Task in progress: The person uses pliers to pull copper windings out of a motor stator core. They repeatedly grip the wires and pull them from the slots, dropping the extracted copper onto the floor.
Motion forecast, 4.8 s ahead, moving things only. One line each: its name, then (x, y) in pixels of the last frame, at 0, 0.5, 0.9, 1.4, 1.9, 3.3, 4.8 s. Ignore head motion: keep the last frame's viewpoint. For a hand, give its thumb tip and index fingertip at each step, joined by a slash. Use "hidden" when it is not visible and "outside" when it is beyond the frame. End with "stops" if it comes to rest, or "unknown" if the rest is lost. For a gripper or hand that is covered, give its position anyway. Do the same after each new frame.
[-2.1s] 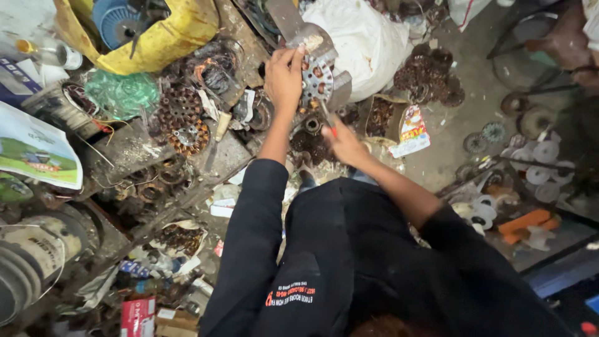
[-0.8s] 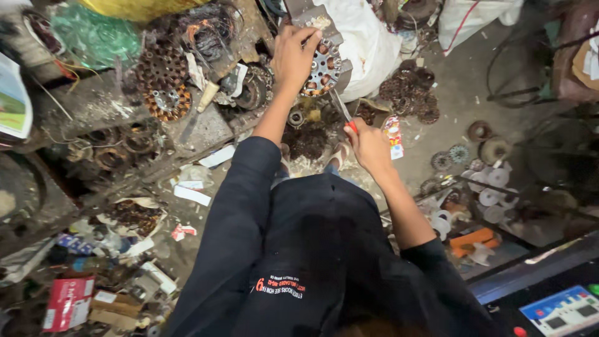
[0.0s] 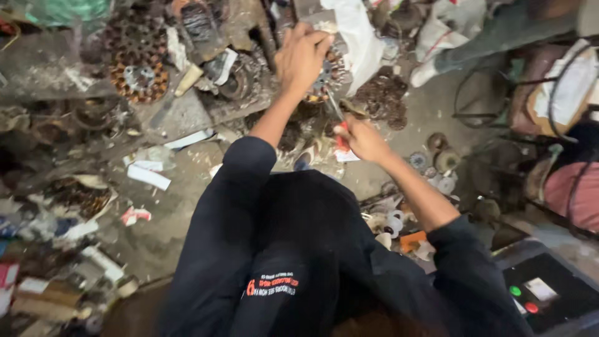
red-handled pliers: (341, 123) (319, 134) (347, 164) (369, 191) (338, 151) (325, 147) (362, 166)
round slotted motor stator core: (322, 73) (317, 86) (319, 89) stops
copper wire coil: hidden (320, 100) (338, 151) hidden hidden hidden hidden
left hand: (326, 52)/(323, 51) (325, 53)/(320, 49) (324, 57)/(315, 55) (326, 62)/(314, 54) (333, 66)/(326, 60) (329, 60)/(323, 56) (331, 67)/(318, 56)
right hand: (335, 135)/(341, 138) (316, 133)/(313, 131) (345, 167)/(346, 158) (360, 185)/(360, 184) (335, 158)/(341, 157) (325, 144)/(321, 147) (356, 163)/(356, 162)

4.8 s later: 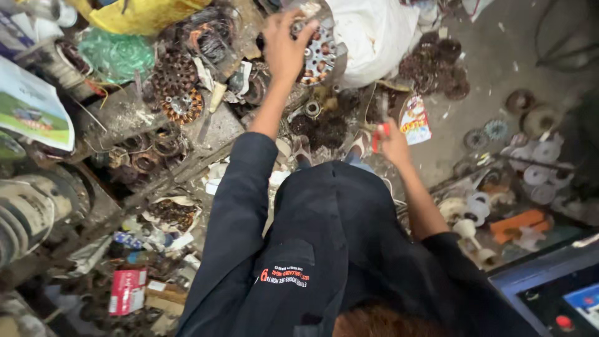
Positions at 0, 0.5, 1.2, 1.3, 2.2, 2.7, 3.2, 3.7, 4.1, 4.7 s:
red-handled pliers: (383, 126) (353, 104) (350, 94) (352, 95) (340, 109) (330, 94) (324, 92) (376, 130) (404, 176) (352, 110)
copper wire coil: hidden hidden hidden hidden (321, 71) (316, 73) (314, 70) (366, 115) hidden hidden
left hand: (312, 27)/(299, 21) (315, 24)/(312, 21) (311, 23)/(309, 21) (313, 25)/(310, 22) (309, 23)/(306, 19) (308, 23)/(305, 21) (306, 22)/(301, 19) (305, 24)/(300, 22) (296, 16)/(288, 15) (313, 24)/(311, 23)
right hand: (374, 125)/(376, 124) (353, 110)/(361, 107) (359, 106)/(362, 101) (359, 109)/(362, 104) (339, 108)/(339, 116) (330, 101)/(333, 95) (325, 104)/(327, 97) (375, 135)/(378, 126) (397, 166)/(400, 166) (351, 118)/(357, 112)

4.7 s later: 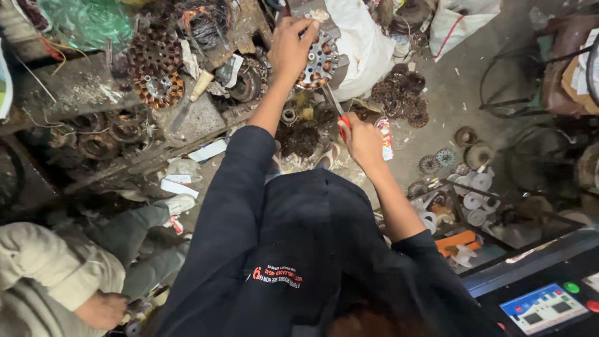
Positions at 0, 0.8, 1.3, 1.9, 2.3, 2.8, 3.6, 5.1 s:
red-handled pliers: (341, 116) (338, 94) (329, 98) (328, 114) (320, 115) (313, 110) (391, 187) (349, 103)
round slotted motor stator core: (314, 61) (313, 41) (311, 57) (306, 55) (309, 60) (307, 53) (298, 53) (326, 56)
left hand: (316, 26)/(312, 25) (315, 27)/(314, 25) (313, 23)/(311, 23) (306, 23)/(305, 22) (307, 24)/(305, 24) (298, 20)/(296, 20) (294, 14)/(289, 14) (332, 24)/(328, 23)
right hand: (339, 124)/(345, 119) (347, 120)/(344, 110) (331, 114)/(339, 111) (329, 112)/(325, 118) (316, 112)/(315, 111) (312, 112)/(312, 111) (375, 181)/(377, 173) (355, 115)/(357, 110)

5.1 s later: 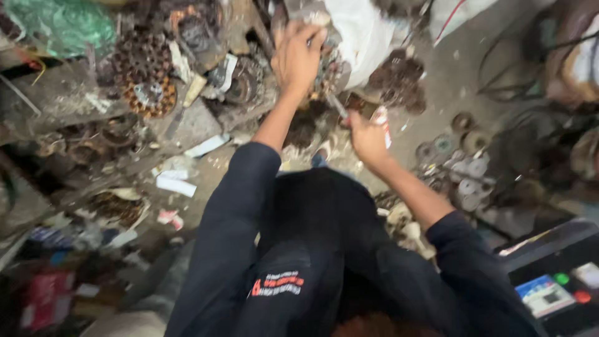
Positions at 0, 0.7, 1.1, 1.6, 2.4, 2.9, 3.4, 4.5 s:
red-handled pliers: (343, 113) (334, 104) (330, 114) (331, 122) (325, 114) (329, 110) (327, 110) (377, 145)
round slotted motor stator core: (319, 67) (318, 64) (317, 65) (308, 67) (304, 61) (304, 65) (313, 65) (325, 72)
left hand: (325, 34)/(321, 32) (323, 33)/(318, 31) (321, 31)/(313, 28) (310, 28)/(301, 25) (304, 26)/(296, 24) (304, 30)/(296, 27) (311, 29)/(303, 26) (327, 38)/(315, 30)
right hand: (349, 127)/(351, 121) (332, 125)/(340, 122) (328, 122)/(334, 111) (337, 119)/(323, 129) (326, 121)/(318, 121) (329, 119)/(329, 114) (331, 117)/(332, 103) (375, 152)/(374, 148)

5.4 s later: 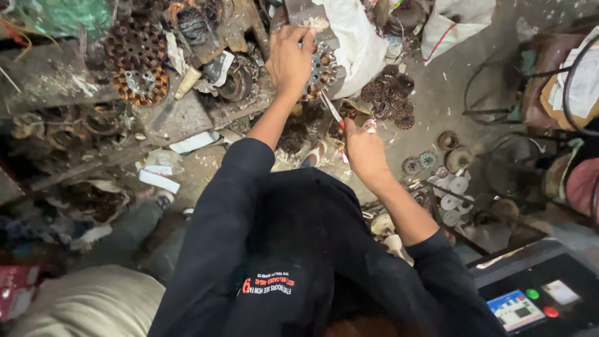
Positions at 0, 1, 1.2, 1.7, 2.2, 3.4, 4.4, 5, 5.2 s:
red-handled pliers: (338, 120) (323, 124) (320, 103) (364, 140) (386, 175) (346, 124) (325, 110) (366, 197) (375, 190)
round slotted motor stator core: (314, 70) (310, 64) (310, 64) (299, 55) (315, 70) (324, 69) (319, 63) (310, 71) (313, 65)
left hand: (312, 31)/(307, 30) (309, 31)/(303, 32) (308, 31)/(303, 30) (291, 15)/(285, 15) (318, 36)/(308, 33) (323, 30)/(322, 28) (319, 30)/(312, 26) (309, 40)/(301, 36) (304, 30)/(293, 28)
right hand: (347, 135)/(347, 124) (325, 121)/(319, 125) (318, 113)/(322, 104) (356, 161)/(359, 154) (379, 167)/(380, 164) (339, 121)/(342, 122) (320, 115)/(323, 110) (360, 193)/(360, 188) (370, 187)/(371, 183)

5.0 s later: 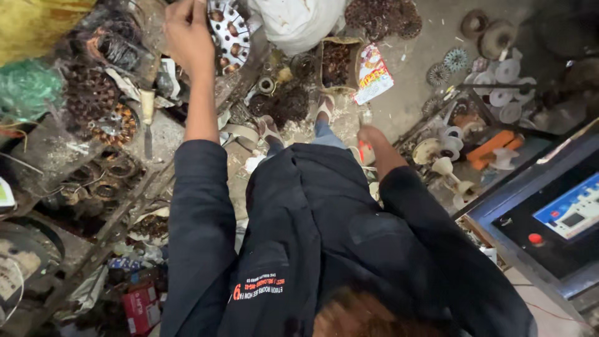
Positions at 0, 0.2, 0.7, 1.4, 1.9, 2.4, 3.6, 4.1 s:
red-handled pliers: (362, 139) (367, 129) (279, 83) (270, 76) (262, 84) (306, 96) (358, 110) (363, 128)
round slotted motor stator core: (223, 37) (220, 29) (221, 37) (218, 41) (216, 33) (229, 34) (188, 43) (118, 167)
copper wire coil: hidden hidden hidden hidden (237, 36) (292, 86) hidden hidden
left hand: (200, 5)/(194, 5) outside/(180, 1) outside outside outside outside (226, 59)/(160, 12) (90, 210)/(79, 123)
right hand: (354, 138)/(353, 132) (360, 127)/(362, 123) (282, 93)/(287, 85) (271, 84)/(282, 81) (260, 84)/(259, 89) (305, 99)/(300, 89) (351, 102)/(351, 100) (354, 119)/(353, 118)

